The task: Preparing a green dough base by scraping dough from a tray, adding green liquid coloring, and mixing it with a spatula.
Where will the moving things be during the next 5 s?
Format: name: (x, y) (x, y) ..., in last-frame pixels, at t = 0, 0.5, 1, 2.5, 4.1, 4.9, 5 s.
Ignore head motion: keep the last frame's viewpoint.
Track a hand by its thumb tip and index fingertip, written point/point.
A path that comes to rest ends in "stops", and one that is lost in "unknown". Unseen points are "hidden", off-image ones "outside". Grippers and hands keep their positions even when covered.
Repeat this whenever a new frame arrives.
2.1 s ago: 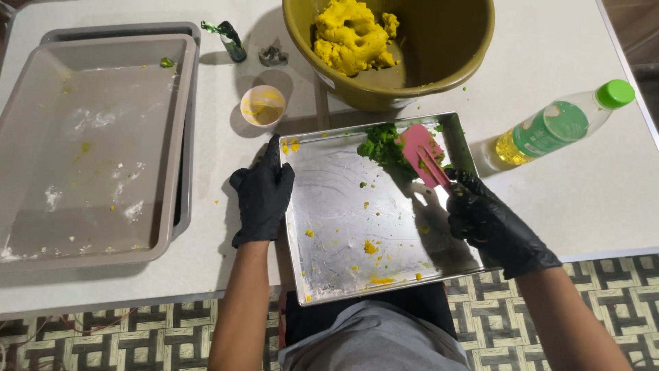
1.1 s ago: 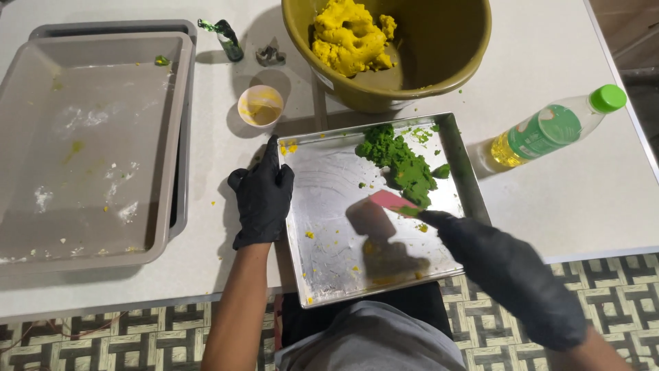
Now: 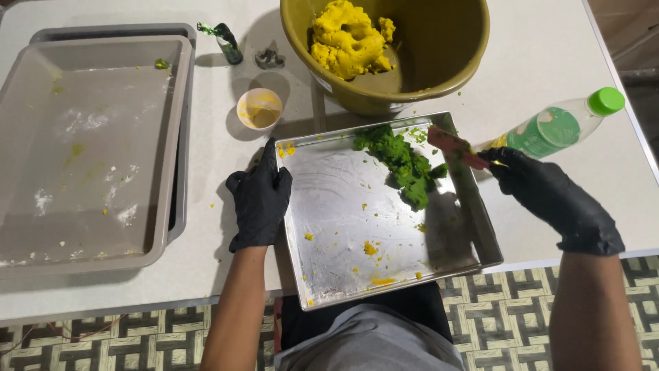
pink spatula: (456, 148) (387, 135) (411, 192) (401, 210) (355, 197) (437, 153) (431, 149)
green dough: (401, 163) (402, 168) (403, 172) (407, 180) (402, 167) stops
right hand: (501, 179)/(493, 182) (431, 132)/(414, 121) (452, 183)/(432, 176) (439, 234)/(422, 217) (386, 242)/(386, 215) (491, 203)/(473, 179) (485, 191)/(448, 174)

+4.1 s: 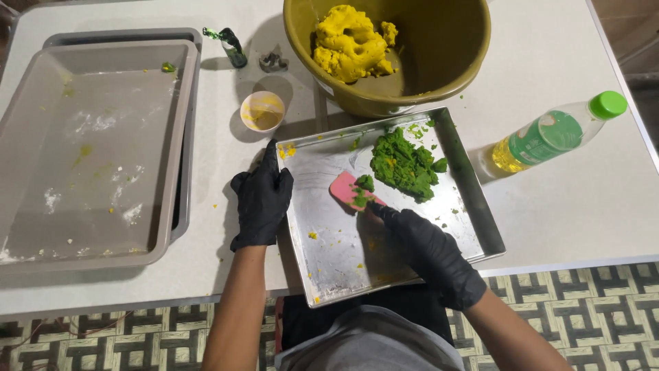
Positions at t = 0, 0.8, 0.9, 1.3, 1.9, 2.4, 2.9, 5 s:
pink spatula: (357, 195) (440, 151) (433, 147) (397, 171) (418, 153) (412, 189) (445, 192) (410, 198)
green dough: (405, 165) (409, 163) (409, 165) (417, 158) (399, 165) (410, 158) (409, 171) (401, 165)
right hand: (388, 239)/(388, 213) (493, 201)/(475, 177) (488, 189)/(451, 172) (421, 220)/(425, 199) (434, 202)/(425, 183) (463, 214)/(442, 195) (479, 214)/(463, 193) (451, 228)/(424, 199)

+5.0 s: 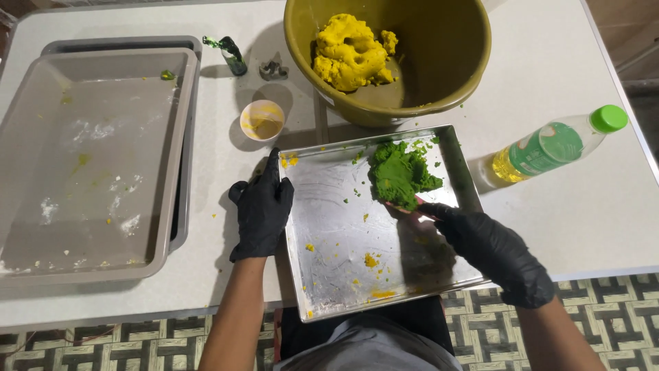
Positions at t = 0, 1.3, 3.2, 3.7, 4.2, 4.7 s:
pink spatula: (408, 207) (453, 214) (455, 171) (448, 189) (427, 226) (414, 193)
right hand: (449, 238)/(422, 208) (508, 256)/(477, 220) (506, 211)/(486, 205) (487, 238)/(471, 206) (458, 246)/(446, 246) (437, 228)/(428, 225)

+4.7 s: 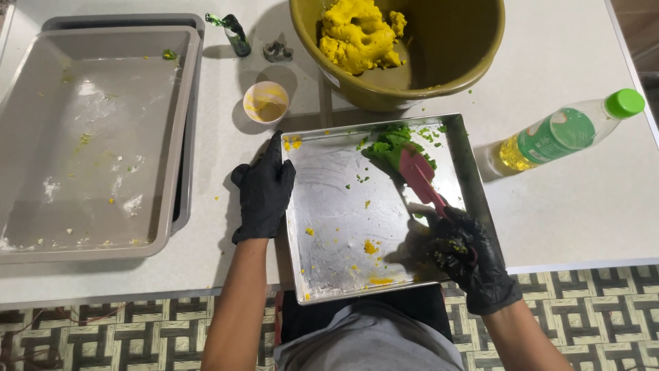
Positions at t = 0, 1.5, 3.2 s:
pink spatula: (420, 177) (381, 168) (486, 141)
green dough: (395, 155) (407, 157) (416, 164)
right hand: (443, 212)/(433, 210) (400, 211)/(396, 184) (486, 211)/(505, 181)

